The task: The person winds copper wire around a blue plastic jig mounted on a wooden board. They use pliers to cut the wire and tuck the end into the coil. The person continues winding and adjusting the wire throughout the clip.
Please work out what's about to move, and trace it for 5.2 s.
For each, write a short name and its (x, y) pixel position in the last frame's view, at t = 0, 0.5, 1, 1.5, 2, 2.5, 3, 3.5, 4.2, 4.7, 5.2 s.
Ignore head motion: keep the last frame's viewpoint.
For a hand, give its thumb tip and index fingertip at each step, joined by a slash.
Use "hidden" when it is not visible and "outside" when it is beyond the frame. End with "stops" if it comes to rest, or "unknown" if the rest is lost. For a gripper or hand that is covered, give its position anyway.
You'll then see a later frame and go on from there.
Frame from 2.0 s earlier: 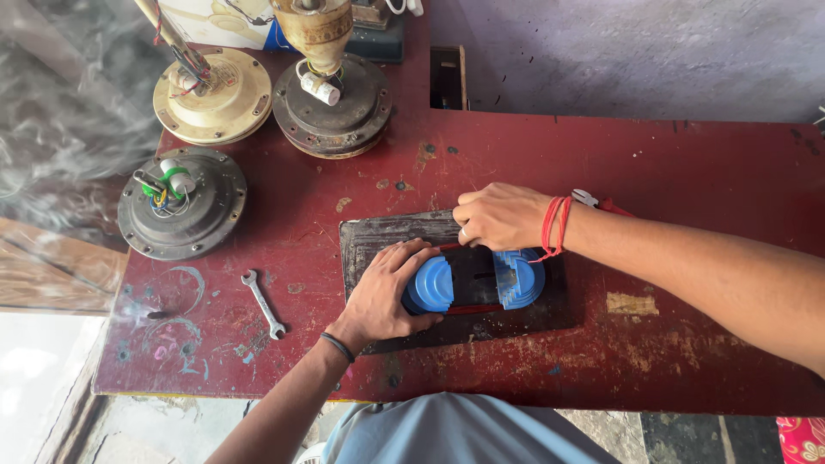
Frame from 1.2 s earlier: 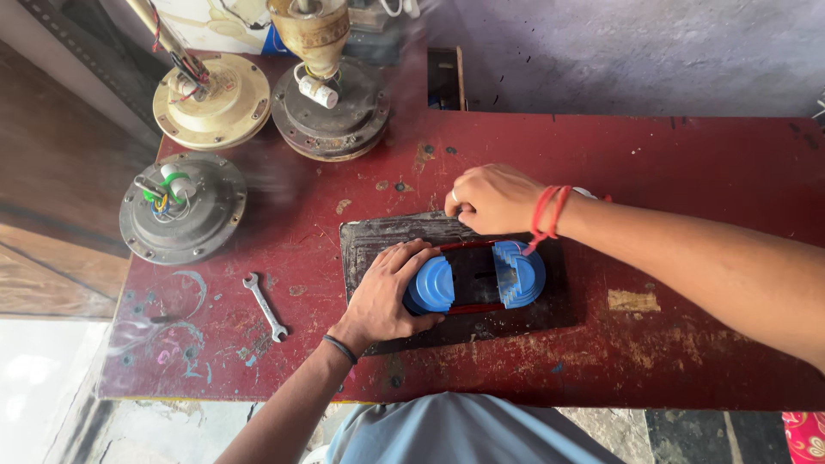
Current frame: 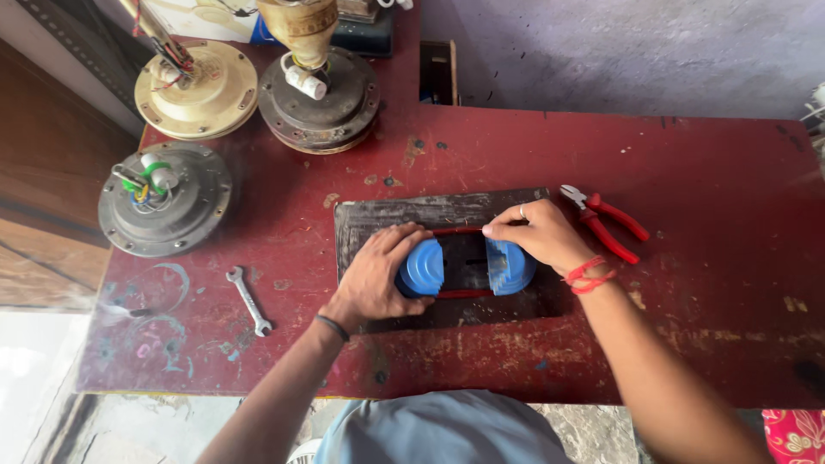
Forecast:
blue plastic winding jig on dark wooden board: (459, 263) (466, 231) (465, 215) (458, 228) (462, 220) (461, 219) (461, 215) (460, 214) (462, 206) stops
thin copper wire: (480, 231) (544, 286) (546, 261) (532, 271) (537, 261) (538, 269) (559, 297) (558, 285) (465, 232) (452, 235) (414, 251)
left hand: (424, 303)/(427, 233) (431, 262)/(430, 193) (435, 252)/(430, 187) (432, 263)/(431, 198) (435, 248)/(431, 188) (435, 246)/(427, 187) (435, 243)/(427, 186) (435, 243)/(426, 185) (438, 238)/(425, 178) (432, 242)/(425, 179) (412, 231)/(420, 188)
right hand: (492, 233)/(491, 232) (514, 189)/(512, 197) (525, 181)/(524, 188) (520, 192)/(520, 194) (528, 187)/(527, 187) (530, 186)/(523, 187) (533, 200)/(533, 201) (521, 226)/(528, 235) (441, 249)/(445, 255) (402, 283)/(409, 262) (415, 283)/(406, 272)

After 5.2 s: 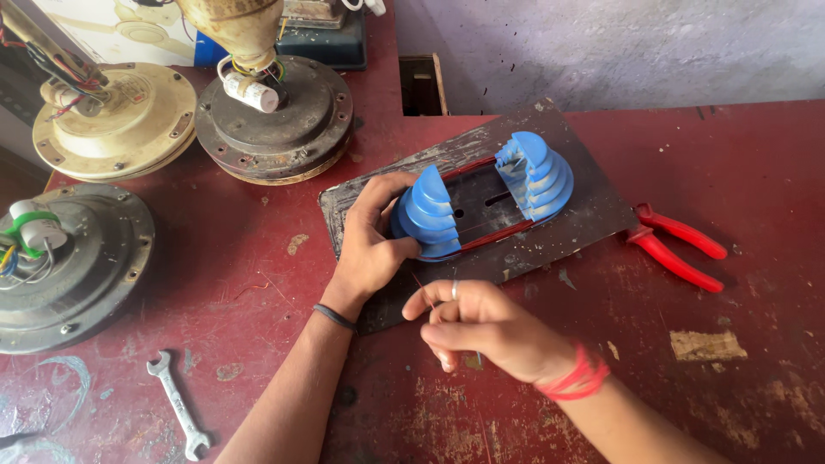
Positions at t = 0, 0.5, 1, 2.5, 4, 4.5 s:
blue plastic winding jig on dark wooden board: (480, 204) (482, 208) (478, 212) (486, 214) (495, 218) (498, 201)
thin copper wire: (420, 281) (488, 228) (509, 206) (594, 236) (615, 252) (584, 210)
left hand: (414, 253)/(420, 187) (429, 264)/(439, 263) (441, 246)/(422, 256) (405, 198)/(399, 203) (471, 273)/(455, 171) (477, 255)/(449, 169)
right hand: (428, 332)/(410, 316) (569, 217)/(520, 220) (692, 211)/(606, 201) (563, 153)/(552, 148) (586, 173)/(581, 166) (594, 194)/(592, 192)

